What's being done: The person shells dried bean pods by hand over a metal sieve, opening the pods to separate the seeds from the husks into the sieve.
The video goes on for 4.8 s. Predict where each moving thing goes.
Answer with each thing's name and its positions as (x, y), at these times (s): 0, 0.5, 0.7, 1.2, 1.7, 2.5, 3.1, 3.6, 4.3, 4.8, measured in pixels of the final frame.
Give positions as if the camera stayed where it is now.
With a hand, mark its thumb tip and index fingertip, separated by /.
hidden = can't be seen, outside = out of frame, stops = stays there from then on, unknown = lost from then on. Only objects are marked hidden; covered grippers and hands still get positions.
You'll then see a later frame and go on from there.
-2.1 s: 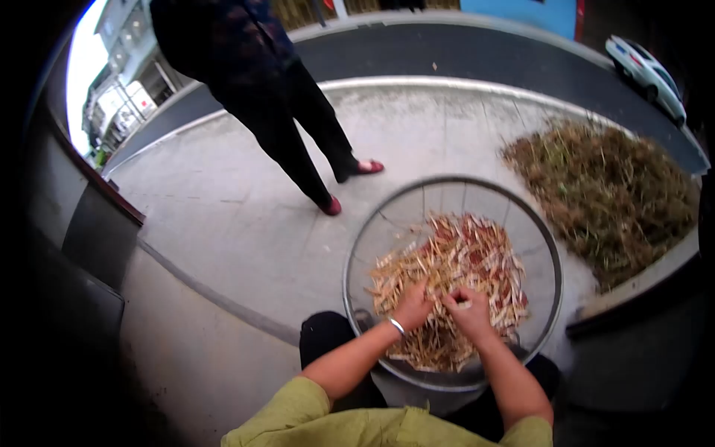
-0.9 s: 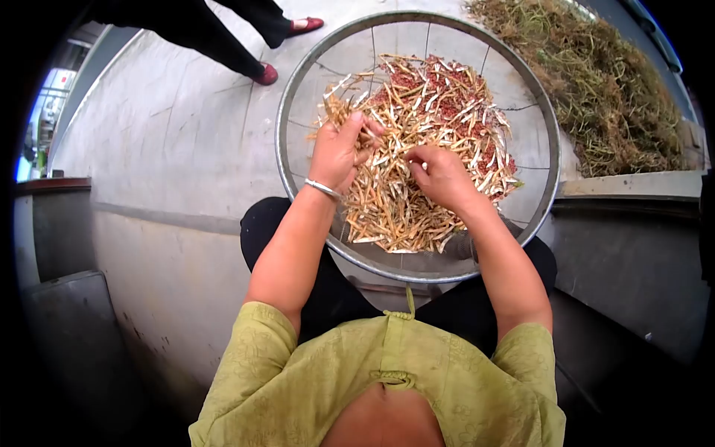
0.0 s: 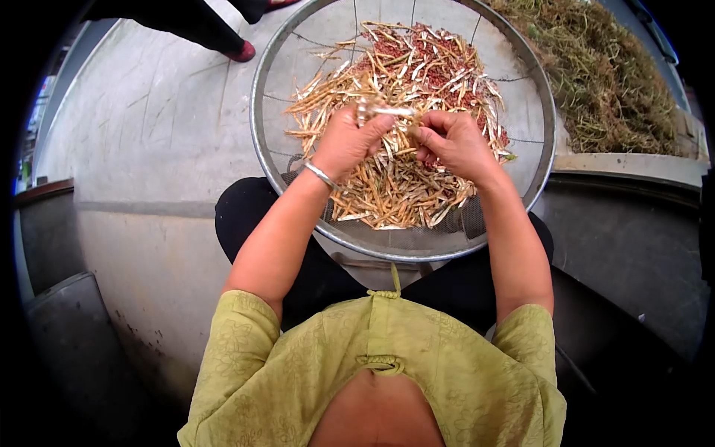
bunch of dried bean pods: (369, 105) (351, 103) (335, 92) (335, 93) (364, 106) (378, 112) (382, 113) (372, 111) stops
left hand: (390, 116)/(391, 118) (373, 96)/(379, 116) (359, 89)/(368, 105) (357, 94)/(367, 99) (392, 110)/(389, 114) (388, 124)/(387, 124) (400, 130)/(394, 123) (396, 119)/(396, 116) (392, 114)/(375, 118) (390, 114)/(385, 113)
right hand: (416, 133)/(415, 140) (427, 124)/(425, 117) (397, 151)/(409, 131) (417, 114)/(417, 117) (403, 119)/(403, 117) (407, 124)/(406, 124) (411, 114)/(411, 123) (405, 118)/(401, 126) (398, 126)/(403, 123) (400, 127)/(399, 126)

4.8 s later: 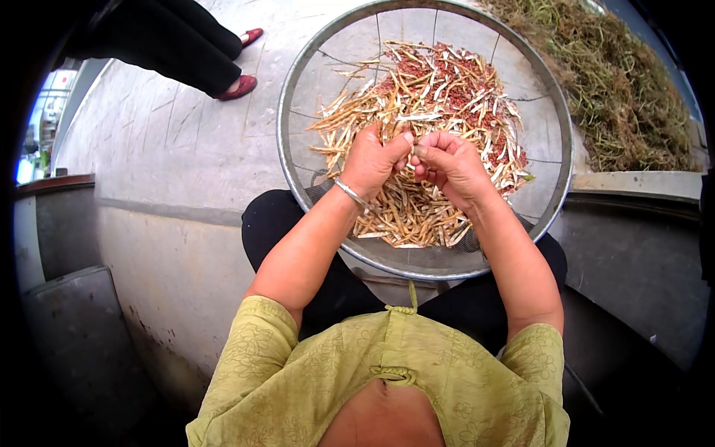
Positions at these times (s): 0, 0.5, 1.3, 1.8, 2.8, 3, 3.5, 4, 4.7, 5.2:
bunch of dried bean pods: (390, 130) (397, 133) (384, 125) (392, 130) (386, 124) (355, 110) (326, 103) (327, 108) (331, 112) (356, 111)
left hand: (412, 136)/(407, 134) (417, 144)/(413, 140) (404, 131)/(398, 135) (413, 136)/(408, 135) (405, 135)/(401, 130) (380, 114)/(384, 119) (346, 96)/(351, 115) (351, 99)/(359, 98) (352, 102)/(366, 112) (376, 107)/(389, 108)
right hand: (421, 149)/(420, 147) (424, 144)/(417, 145) (417, 154)/(413, 157) (415, 159)/(409, 166) (416, 157)/(411, 154) (402, 187)/(394, 157) (394, 209)/(388, 204) (396, 189)/(390, 180) (426, 79)/(421, 72) (429, 101)/(429, 106)

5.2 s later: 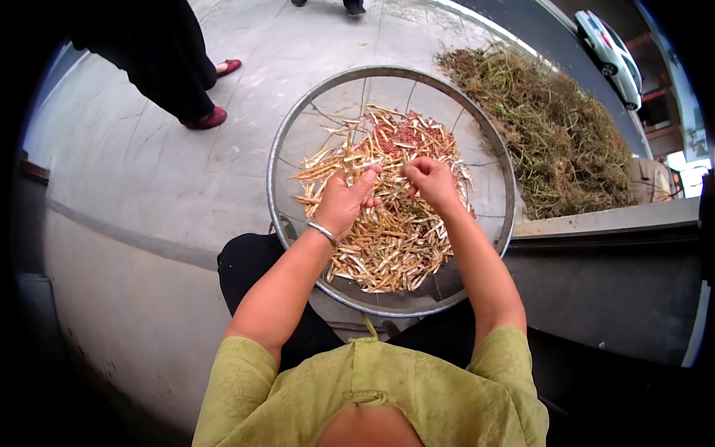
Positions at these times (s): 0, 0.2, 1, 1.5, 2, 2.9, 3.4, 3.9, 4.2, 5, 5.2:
bunch of dried bean pods: (353, 171) (368, 180) (373, 184) (375, 191) (381, 184) (382, 184) (381, 184) (378, 184) (376, 181) (371, 177) (380, 190)
left hand: (372, 171)/(380, 172) (390, 185)/(387, 184) (392, 189)/(389, 195) (391, 198)/(389, 203) (395, 195)/(388, 205) (394, 196)/(392, 203) (394, 200)/(395, 204) (385, 197)/(388, 196) (382, 195)/(386, 192) (383, 186)/(383, 187) (397, 191)/(393, 199)
right hand: (406, 167)/(405, 171) (409, 188)/(406, 200) (400, 202)/(400, 208) (400, 206)/(402, 210) (402, 201)/(401, 207) (400, 200)/(397, 206) (399, 202)/(396, 210) (396, 213)/(393, 208) (394, 213)/(390, 205) (393, 203)/(393, 208) (392, 203)/(392, 209)

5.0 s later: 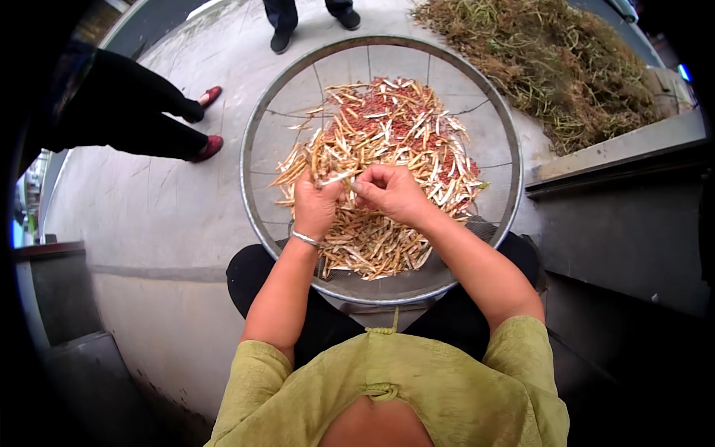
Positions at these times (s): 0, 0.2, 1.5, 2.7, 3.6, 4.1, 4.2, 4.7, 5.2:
bunch of dried bean pods: (322, 167) (336, 176) (293, 159) (340, 180) (344, 181) (351, 182) (349, 181) (339, 176) (339, 171)
left hand: (337, 171)/(340, 172) (353, 172)/(355, 181) (310, 160)/(318, 163) (364, 187)/(364, 190) (367, 191)/(364, 189) (369, 194)/(364, 188) (368, 191)/(363, 188) (356, 177)/(357, 185) (356, 177)/(357, 177)
right hand: (356, 185)/(360, 189) (357, 184)/(361, 190) (378, 162)/(372, 164) (367, 178)/(364, 175) (368, 181)/(372, 188) (368, 185)/(371, 190) (368, 181)/(372, 188) (368, 174)/(371, 180) (371, 179)/(372, 179)

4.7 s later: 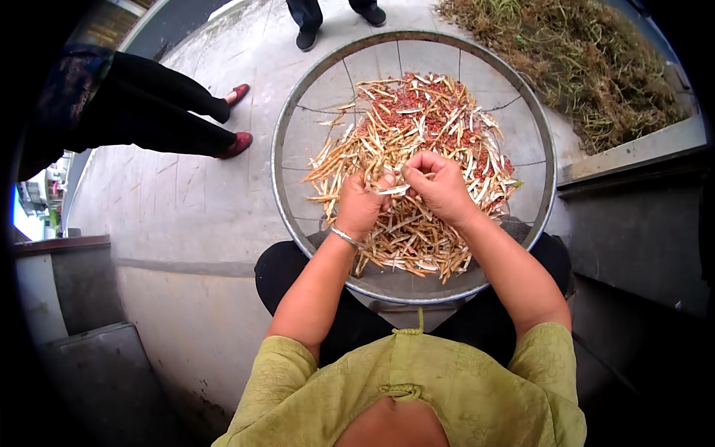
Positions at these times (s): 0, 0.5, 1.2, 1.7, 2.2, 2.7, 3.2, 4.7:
bunch of dried bean pods: (374, 172) (374, 167) (327, 156) (315, 156) (359, 163) (370, 166) (380, 166) (352, 159)
left hand: (391, 173)/(392, 181) (391, 174)/(393, 173) (338, 154)/(349, 165) (334, 151)/(341, 165) (382, 165)/(387, 164) (389, 171)/(387, 171) (394, 173)/(390, 175) (374, 163)/(373, 167)
right hand: (404, 171)/(407, 176) (407, 176)/(408, 175) (423, 153)/(418, 147) (422, 153)/(416, 146) (413, 164)/(413, 169) (399, 175)/(399, 184) (404, 178)/(407, 179) (427, 153)/(428, 164)

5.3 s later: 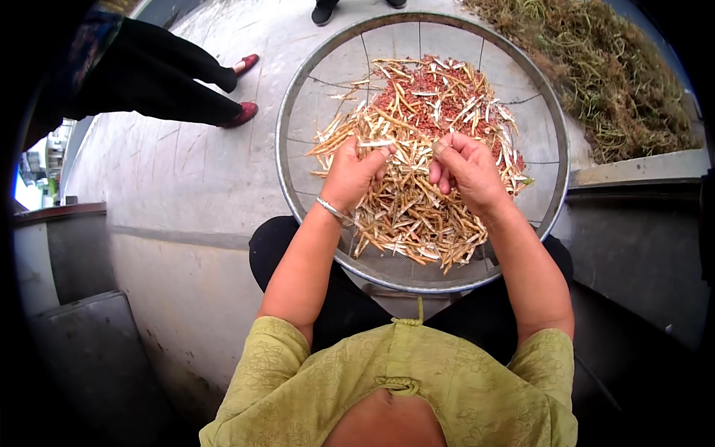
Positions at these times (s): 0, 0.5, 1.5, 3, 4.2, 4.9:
bunch of dried bean pods: (372, 136) (375, 146) (335, 134) (384, 151) (396, 150) (395, 151)
left hand: (384, 152)/(385, 147) (396, 153)/(404, 143) (355, 135)/(359, 143) (399, 162)/(400, 160) (406, 161)/(403, 153) (407, 165)/(405, 156)
right hand: (435, 144)/(437, 157) (412, 176)/(418, 185) (436, 186)/(442, 180) (415, 162)/(416, 164) (411, 158)/(417, 165) (414, 155)/(421, 152)

